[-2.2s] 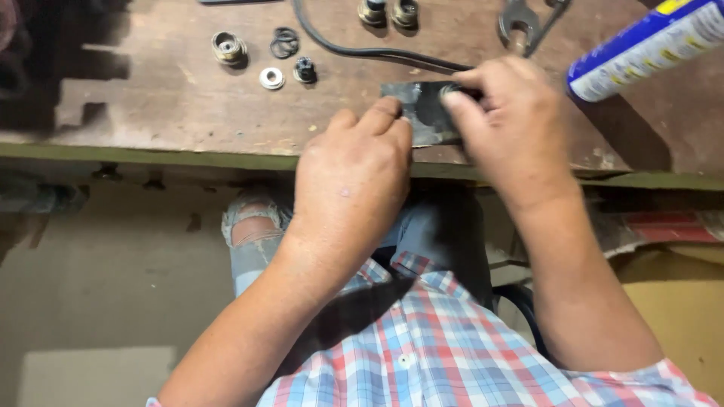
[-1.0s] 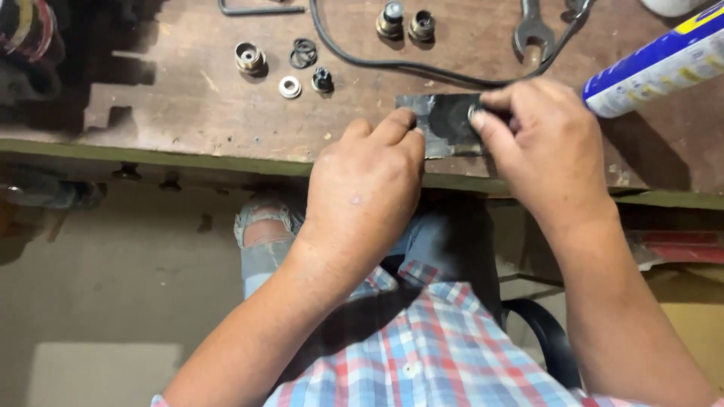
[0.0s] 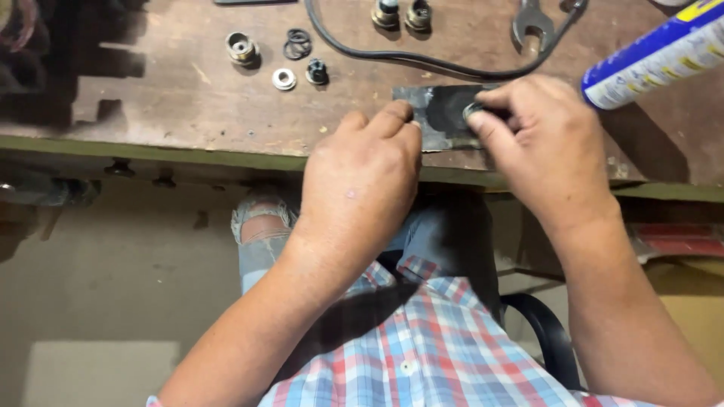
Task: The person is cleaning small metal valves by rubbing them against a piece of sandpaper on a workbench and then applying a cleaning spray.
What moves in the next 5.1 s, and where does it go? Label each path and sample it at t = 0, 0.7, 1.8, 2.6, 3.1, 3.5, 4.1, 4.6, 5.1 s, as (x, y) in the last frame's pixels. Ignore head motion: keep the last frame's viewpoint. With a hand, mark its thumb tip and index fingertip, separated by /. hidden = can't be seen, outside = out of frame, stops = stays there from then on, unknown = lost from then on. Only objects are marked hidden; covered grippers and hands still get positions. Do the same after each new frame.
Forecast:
small metal valve with black cage: (473, 112) (448, 111) (477, 110) (479, 107) (479, 112) (465, 101) (470, 118) (467, 117) (462, 118)
left hand: (400, 144)/(406, 145) (402, 146)/(406, 148) (405, 144)/(407, 150) (400, 143)/(404, 149) (402, 146)/(404, 150) (412, 135)/(408, 149) stops
right hand: (468, 113)/(479, 102) (448, 114)/(461, 104) (476, 114)/(487, 104) (472, 111)/(484, 99) (471, 114)/(484, 103) (464, 101)/(476, 92) (468, 116)/(478, 103) (469, 115)/(480, 102) (464, 117)/(475, 108)

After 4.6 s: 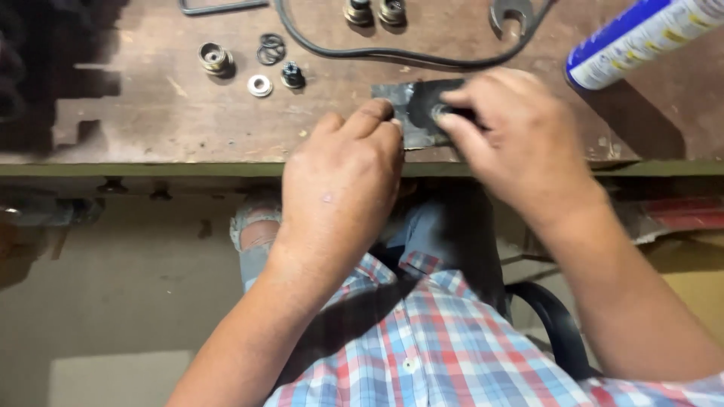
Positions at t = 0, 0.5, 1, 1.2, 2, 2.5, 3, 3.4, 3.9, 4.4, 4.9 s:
small metal valve with black cage: (440, 112) (435, 113) (429, 105) (427, 102) (508, 196) (462, 236) (457, 272) (438, 257) (438, 260) (427, 245) (413, 241)
dirty grey rag: hidden hidden hidden hidden (407, 257) (412, 255) (405, 255) (403, 257) (401, 261) (396, 271) (378, 267)
left hand: (384, 136)/(383, 149) (383, 133)/(381, 151) (386, 146)/(384, 145) (388, 141)/(386, 142) (409, 224)/(412, 213) (407, 277)/(403, 221) (407, 246)/(406, 218) (412, 231)/(407, 211) (416, 234)/(408, 216) (427, 277)/(420, 245) (408, 268)/(404, 242)
right hand: (442, 109)/(451, 96) (437, 112)/(448, 102) (434, 112)/(440, 91) (434, 115)/(440, 95) (522, 193)/(505, 173) (477, 238)/(462, 226) (467, 265)/(445, 263) (448, 243)/(428, 249) (446, 245)/(427, 251) (440, 246)/(426, 234) (423, 244)/(416, 232)

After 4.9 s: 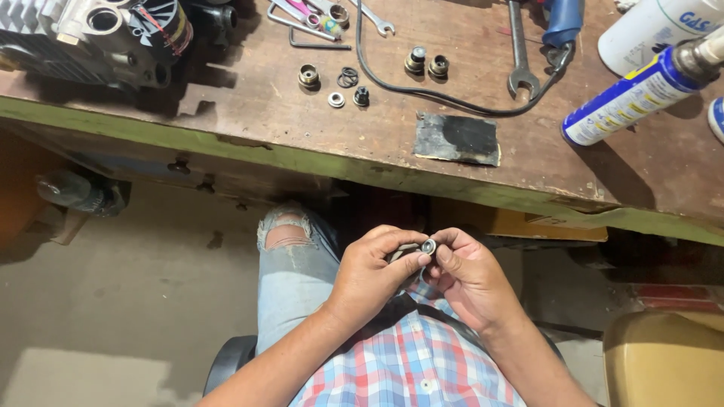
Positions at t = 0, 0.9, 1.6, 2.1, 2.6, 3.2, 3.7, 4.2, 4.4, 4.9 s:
small metal valve with black cage: (429, 246) (347, 114) (341, 109) stops
valve with brass cap base: (415, 61) (415, 61) (415, 61) (418, 60) (395, 213) (397, 262) stops
dirty grey rag: (402, 253) hidden hidden hidden (363, 273) (378, 296) (382, 297) (383, 297) (382, 297) (384, 288)
left hand: (427, 257)/(427, 235) (353, 236)/(353, 230) (355, 240)/(354, 234) (355, 240)/(354, 232) (365, 235)/(383, 226) (391, 258)/(405, 249) (394, 262)/(406, 251) (396, 263)/(407, 248) (400, 267)/(404, 245) (405, 281)/(400, 252)
right hand: (438, 249)/(433, 240) (349, 119)/(352, 103) (435, 61)/(444, 43) (419, 67)/(427, 52) (399, 221)/(404, 206) (409, 254)/(402, 255) (408, 269)/(399, 255) stops

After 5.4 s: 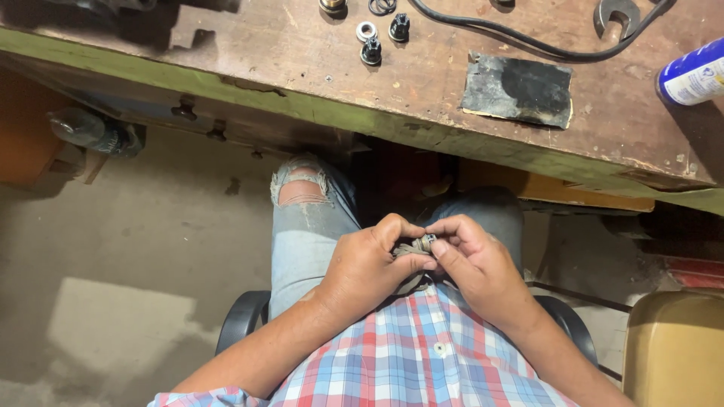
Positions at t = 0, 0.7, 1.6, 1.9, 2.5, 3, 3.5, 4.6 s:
valve with brass cap base: (427, 242) (439, 239) (434, 244) (432, 248) (436, 249) (445, 244) (478, 232) (361, 133)
dirty grey rag: (409, 265) (410, 270) (410, 277) (409, 279) (409, 282) (404, 273) hidden outside
left hand: (433, 260)/(421, 231) (429, 251)/(427, 232) (435, 257)/(433, 228) (440, 261)/(435, 235) (438, 272)/(436, 236) (414, 245)/(431, 236) outside (382, 137)/(388, 131)
right hand: (438, 241)/(426, 231) (450, 246)/(443, 229) (447, 247)/(438, 228) (439, 254)/(435, 237) (442, 254)/(439, 236) (457, 250)/(450, 235) (494, 239)/(484, 224) (475, 80)/(472, 51)

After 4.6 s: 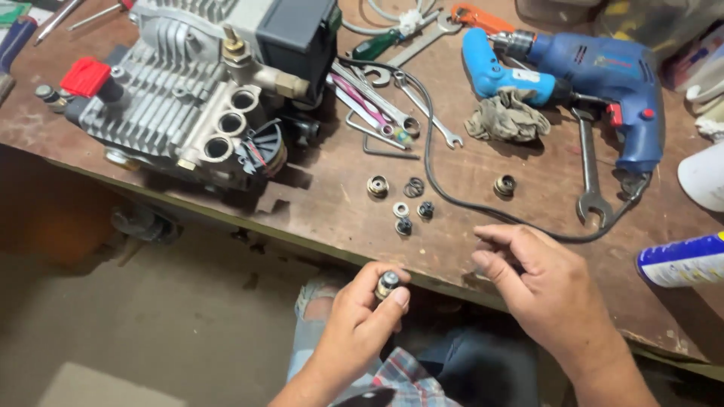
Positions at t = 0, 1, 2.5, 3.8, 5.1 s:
valve with brass cap base: (387, 285) hidden (301, 307) (343, 238) (416, 252)
dirty grey rag: (506, 120) (506, 120) (506, 120) (506, 120) (575, 1)
blue and yellow spray can: (687, 261) (687, 261) (687, 261) (634, 199) (673, 208)
left hand: (404, 292)/(409, 284) (277, 287)/(286, 296) (322, 310)/(317, 297) (357, 249)/(340, 214) (360, 326)/(353, 301)
right hand: (480, 257)/(477, 234) (341, 232)/(332, 203) (503, 303)/(504, 248) (609, 228)/(643, 226) outside/(560, 26)

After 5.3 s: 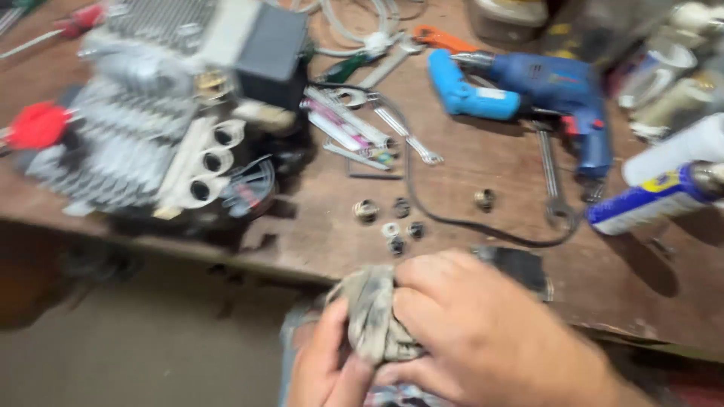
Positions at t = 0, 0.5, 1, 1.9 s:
dirty grey rag: (373, 314) (377, 394) outside (284, 280)
left hand: (373, 350)/(368, 296) (307, 348)/(307, 338) (240, 382)/(245, 377) (253, 396)/(241, 397)
right hand: (389, 347)/(399, 285) outside/(360, 400) outside (291, 296)/(262, 261)

